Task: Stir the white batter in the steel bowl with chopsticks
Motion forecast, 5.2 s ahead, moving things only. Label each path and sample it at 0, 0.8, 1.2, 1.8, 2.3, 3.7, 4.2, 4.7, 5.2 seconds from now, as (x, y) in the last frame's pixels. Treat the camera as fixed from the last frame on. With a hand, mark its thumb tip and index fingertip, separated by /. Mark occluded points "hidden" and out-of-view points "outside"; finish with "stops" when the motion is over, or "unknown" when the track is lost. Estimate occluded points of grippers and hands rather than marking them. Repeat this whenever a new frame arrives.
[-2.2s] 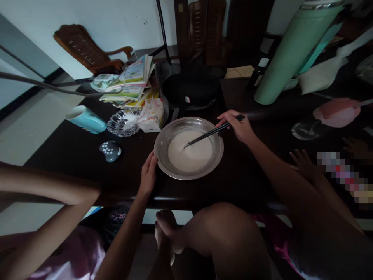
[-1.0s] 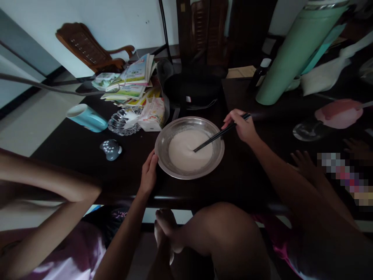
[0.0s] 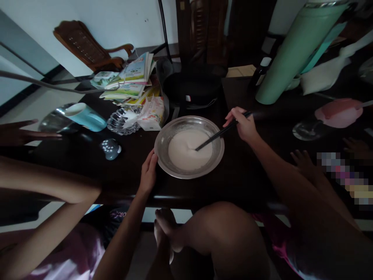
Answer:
pair of black chopsticks: (223, 131) (211, 138) (211, 136) (213, 139) (215, 129) (222, 128) (213, 137) (221, 129) (212, 137)
right hand: (229, 108)/(223, 120) (223, 113)/(218, 124) (224, 113)/(218, 123) (224, 112)/(218, 123) (227, 110)/(220, 120) (230, 107)/(223, 118) (226, 111)/(218, 121) (231, 107)/(223, 118) (224, 113)/(218, 121)

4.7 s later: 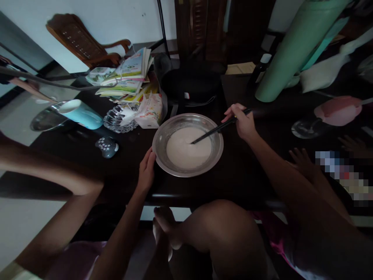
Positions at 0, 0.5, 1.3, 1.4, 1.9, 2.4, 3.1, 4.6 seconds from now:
pair of black chopsticks: (221, 127) (211, 135) (215, 126) (224, 129) (211, 137) (213, 128) (211, 127) (225, 130)
right hand: (231, 104)/(223, 116) (224, 111)/(217, 119) (229, 106)/(221, 114) (232, 104)/(223, 115) (221, 114)/(215, 118) (226, 110)/(219, 115) (224, 111)/(218, 118) (231, 106)/(225, 117)

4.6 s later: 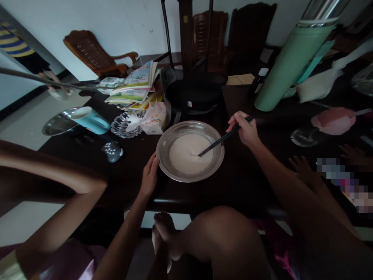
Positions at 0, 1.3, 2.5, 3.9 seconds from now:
pair of black chopsticks: (226, 137) (218, 133) (220, 140) (213, 142)
right hand: (231, 114)/(225, 125) (229, 115)/(224, 123) (228, 115)/(223, 127) (224, 119)/(220, 129)

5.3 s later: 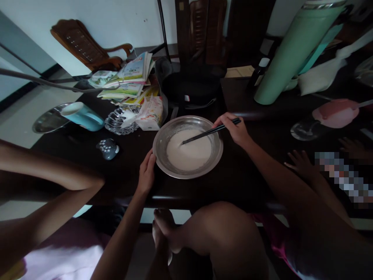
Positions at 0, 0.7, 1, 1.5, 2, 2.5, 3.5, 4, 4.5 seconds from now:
pair of black chopsticks: (211, 132) (214, 130) (212, 134) (221, 134) (212, 135) (222, 132) (222, 130) (215, 138) (218, 129)
right hand: (222, 116)/(218, 125) (225, 113)/(220, 122) (224, 114)/(219, 123) (230, 109)/(223, 121) (224, 114)/(218, 123) (230, 109)/(224, 121) (229, 110)/(224, 120) (225, 114)/(220, 123) (227, 112)/(221, 120)

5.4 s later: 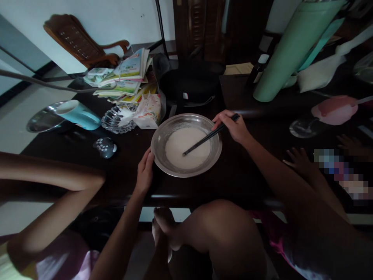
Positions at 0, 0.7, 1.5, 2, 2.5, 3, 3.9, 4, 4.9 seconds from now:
pair of black chopsticks: (211, 135) (211, 138) (218, 127) (220, 135) (212, 129) (223, 131) (212, 130) (222, 128) (208, 135)
right hand: (222, 112)/(216, 120) (222, 113)/(217, 122) (229, 108)/(223, 117) (229, 107)/(223, 119) (224, 111)/(220, 120) (230, 105)/(224, 118) (223, 112)/(218, 121) (229, 106)/(223, 118) (219, 116)/(214, 124)

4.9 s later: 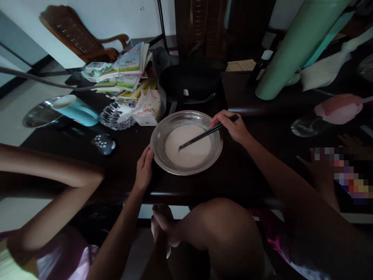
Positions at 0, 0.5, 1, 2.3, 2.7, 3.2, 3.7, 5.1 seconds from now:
pair of black chopsticks: (209, 132) (223, 124) (214, 134) (217, 134) (210, 135) (220, 124) (214, 134) (218, 131)
right hand: (221, 113)/(215, 121) (233, 103)/(226, 115) (226, 108)/(219, 118) (226, 108)/(220, 119) (221, 111)/(217, 122) (229, 105)/(223, 116) (225, 108)/(220, 119) (228, 106)/(222, 117)

